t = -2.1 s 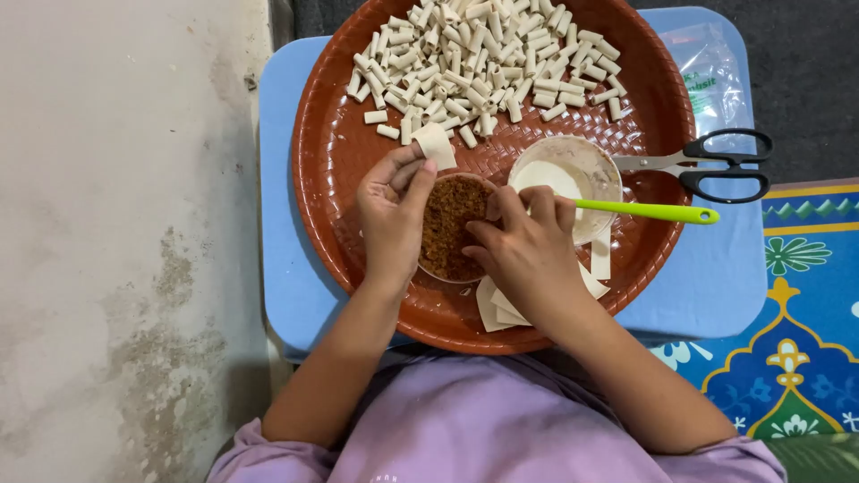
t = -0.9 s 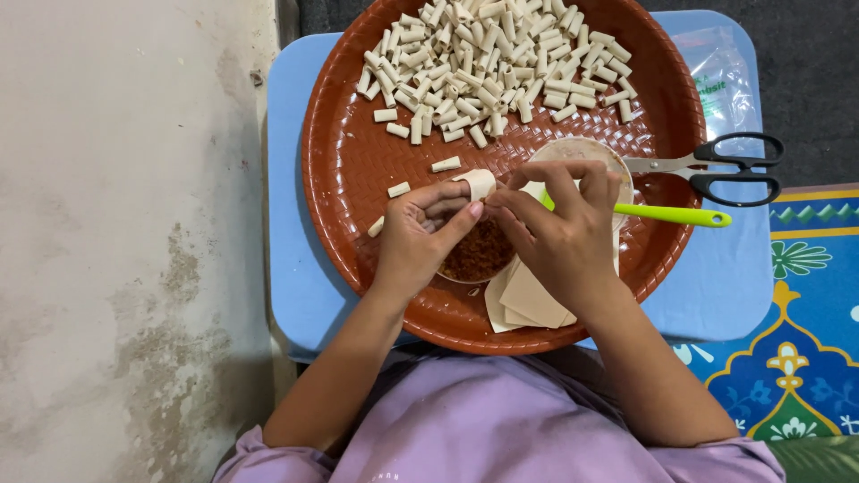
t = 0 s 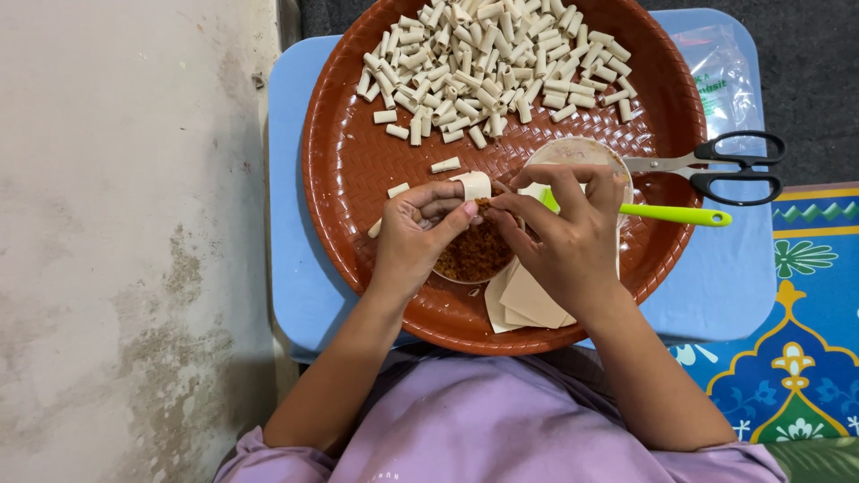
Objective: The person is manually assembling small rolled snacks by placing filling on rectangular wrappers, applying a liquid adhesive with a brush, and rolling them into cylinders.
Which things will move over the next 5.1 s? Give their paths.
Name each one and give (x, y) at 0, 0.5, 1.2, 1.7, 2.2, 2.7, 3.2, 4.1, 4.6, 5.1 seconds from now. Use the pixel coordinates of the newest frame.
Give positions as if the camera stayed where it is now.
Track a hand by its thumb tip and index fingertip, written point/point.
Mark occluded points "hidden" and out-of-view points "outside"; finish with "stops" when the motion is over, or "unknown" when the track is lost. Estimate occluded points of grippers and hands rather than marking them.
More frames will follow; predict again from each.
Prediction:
left hand: (473, 207)/(470, 190) (465, 204)/(421, 135) (468, 213)/(438, 150) (471, 216)/(446, 154) (469, 212)/(445, 149) (475, 221)/(452, 158) stops
right hand: (502, 201)/(498, 205) (509, 226)/(512, 223) (496, 207)/(496, 190) (484, 214)/(485, 202) (495, 205)/(492, 205) (492, 214)/(493, 211) (500, 209)/(497, 207) (491, 212)/(494, 204) (500, 216)/(502, 214) (491, 213)/(499, 209)

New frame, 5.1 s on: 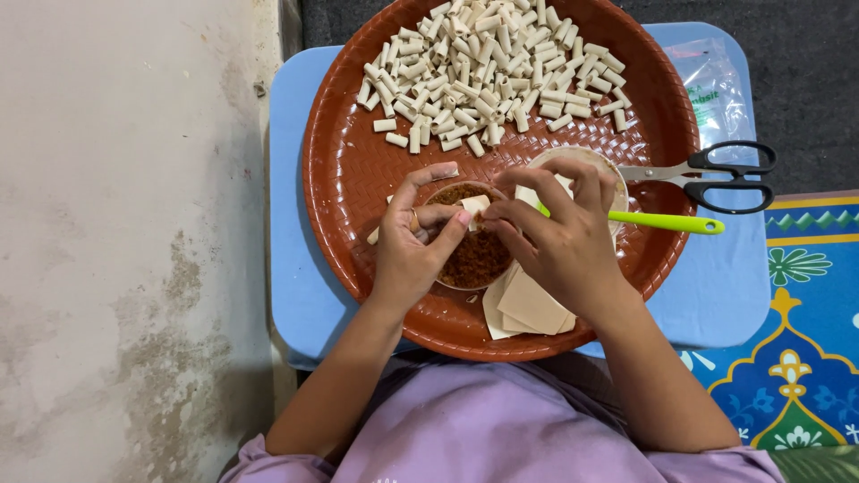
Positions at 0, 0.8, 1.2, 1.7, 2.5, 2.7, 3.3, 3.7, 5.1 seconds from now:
left hand: (466, 222)/(448, 168) (465, 222)/(449, 167) (465, 223)/(450, 168) (463, 226)/(451, 171) (476, 237)/(457, 178) (470, 229)/(446, 171) (474, 225)/(460, 170) (483, 233)/(456, 162) (477, 230)/(443, 159)

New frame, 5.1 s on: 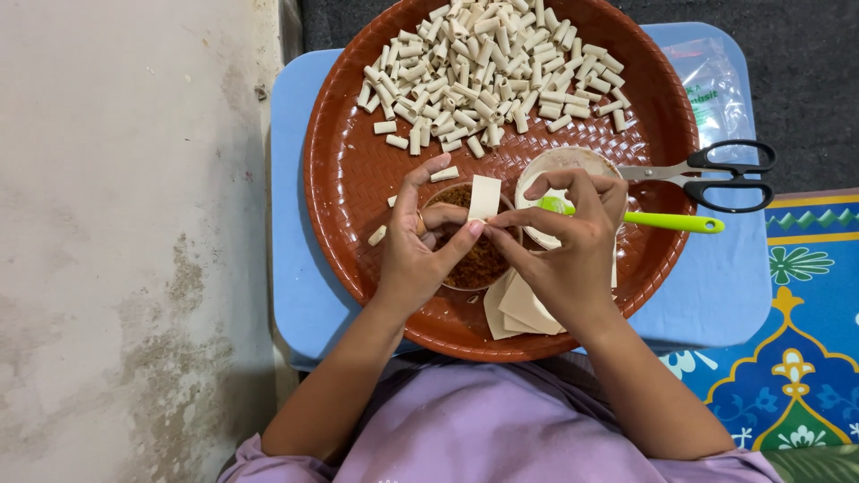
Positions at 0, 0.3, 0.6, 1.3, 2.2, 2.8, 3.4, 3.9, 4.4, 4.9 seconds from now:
small cream pastry wrapper: (485, 200) (480, 202) (479, 200) (488, 207) (476, 219) (485, 219) (488, 210) (500, 180) (505, 183) (507, 186)
green silicone brush: (632, 217) (632, 217) (632, 217) (632, 217) (632, 217) (632, 217) (627, 205) (593, 215) (649, 199) (644, 212)
left hand: (476, 230)/(442, 159) (471, 227)/(434, 156) (469, 226)/(434, 157) (476, 230)/(420, 158) (477, 231)/(406, 154) (472, 228)/(415, 172) (476, 214)/(438, 208) (485, 186)/(478, 191) (495, 194)/(482, 197) (497, 196)/(475, 212)
right hand: (490, 231)/(495, 224) (494, 221)/(490, 228) (496, 222)/(489, 221) (487, 232)/(489, 217) (476, 225)/(477, 210) (502, 223)/(514, 187) (636, 215)/(658, 190) (593, 214)/(596, 215) (719, 186)/(703, 201) (719, 185)/(706, 213)

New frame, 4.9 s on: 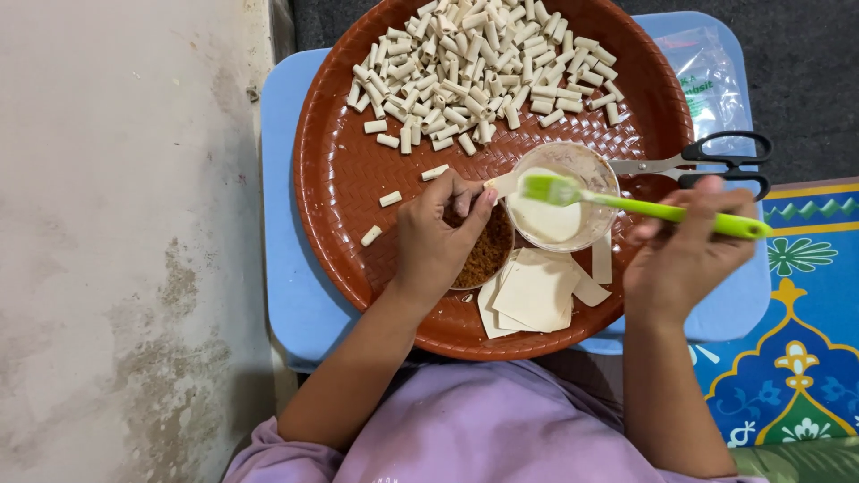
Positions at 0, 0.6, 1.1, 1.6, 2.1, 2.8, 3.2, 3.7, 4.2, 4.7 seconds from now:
small cream pastry wrapper: (501, 185) (513, 200) (513, 205) (519, 208) (518, 206) (518, 207) (526, 203) (529, 213) (532, 210) (511, 207)
green silicone brush: (639, 208) (648, 216) (650, 223) (661, 219) (663, 227) (655, 234) (681, 238) (666, 208) (641, 192) (627, 187)
left hand: (491, 196)/(469, 212) (509, 208)/(474, 217) (511, 209)/(474, 216) (514, 211)/(476, 218) (513, 212)/(475, 222) (511, 211)/(475, 224) (512, 214)/(479, 227) (514, 220)/(491, 231) (517, 220)/(485, 224) (504, 214)/(464, 206)
right hand: (715, 180)/(703, 208) (727, 193)/(722, 213) (723, 200)/(728, 217) (737, 196)/(736, 216) (738, 207)/(741, 223) (725, 211)/(724, 234) (757, 211)/(749, 232) (727, 167)/(730, 200) (654, 152)/(695, 150) (525, 216)/(530, 213)

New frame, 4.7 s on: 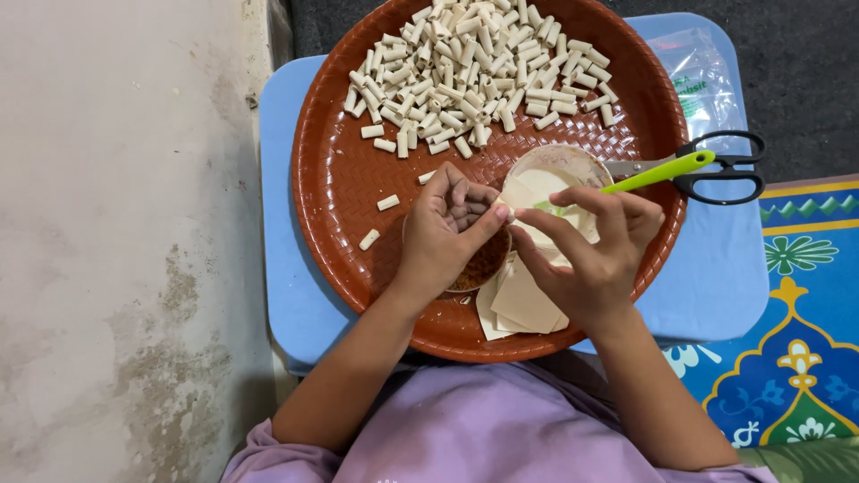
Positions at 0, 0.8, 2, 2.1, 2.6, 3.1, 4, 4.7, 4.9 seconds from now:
small cream pastry wrapper: (507, 208) (508, 211) (514, 213) (513, 213) (511, 215) (495, 224) (515, 231) stops
left hand: (501, 215)/(461, 207) (494, 208)/(462, 202) (480, 204)/(509, 214) (482, 208)/(508, 211) (511, 231)/(508, 219) (511, 235)/(498, 242) (515, 230)/(519, 231) (523, 238)/(516, 231) (520, 236)/(517, 227)
right hand: (522, 216)/(526, 213) (517, 210)/(519, 220) (527, 216)/(522, 228) (524, 216)/(522, 227) (524, 217)/(521, 224) (500, 230)/(497, 213) (488, 246)/(503, 214) (499, 235)/(508, 218) (499, 236)/(508, 219)

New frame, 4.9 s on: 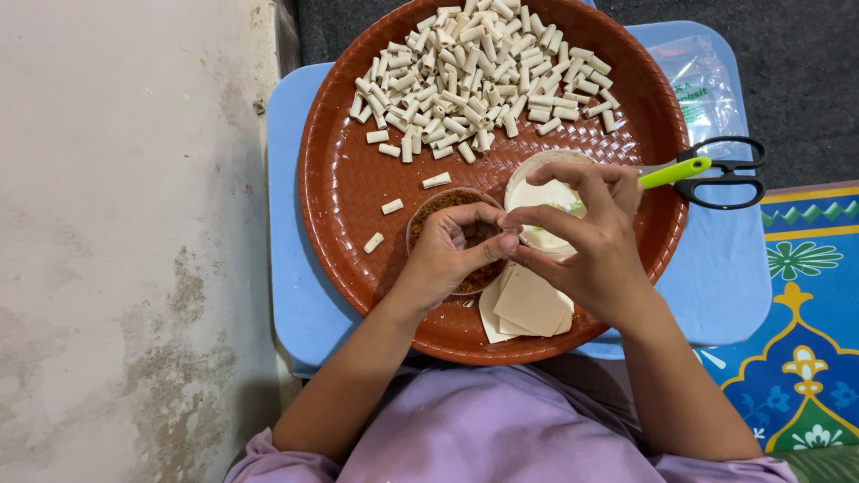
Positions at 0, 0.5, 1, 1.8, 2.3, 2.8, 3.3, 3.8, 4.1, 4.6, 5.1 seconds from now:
small cream pastry wrapper: (513, 231) (506, 233) (516, 231) (508, 234) (510, 234) (505, 229) (530, 238) (633, 239) (643, 229) (585, 250) (536, 248)
left hand: (519, 237)/(516, 229) (512, 237)/(508, 219) (515, 238)/(506, 213) (499, 232)/(469, 176) (496, 234)/(466, 177) (493, 228)/(460, 176) (512, 245)/(476, 184) (523, 257)/(519, 244) (521, 257)/(517, 246) (536, 268)/(534, 256) (526, 261)/(523, 255)
right hand: (498, 238)/(507, 220) (496, 260)/(513, 197) (514, 245)/(560, 197) (513, 250)/(557, 212) (530, 246)/(528, 210) (547, 258)/(520, 258) (534, 246)/(581, 193) (638, 250)/(662, 194) (647, 244)/(693, 182) (603, 273)/(660, 199) (549, 266)/(591, 190)

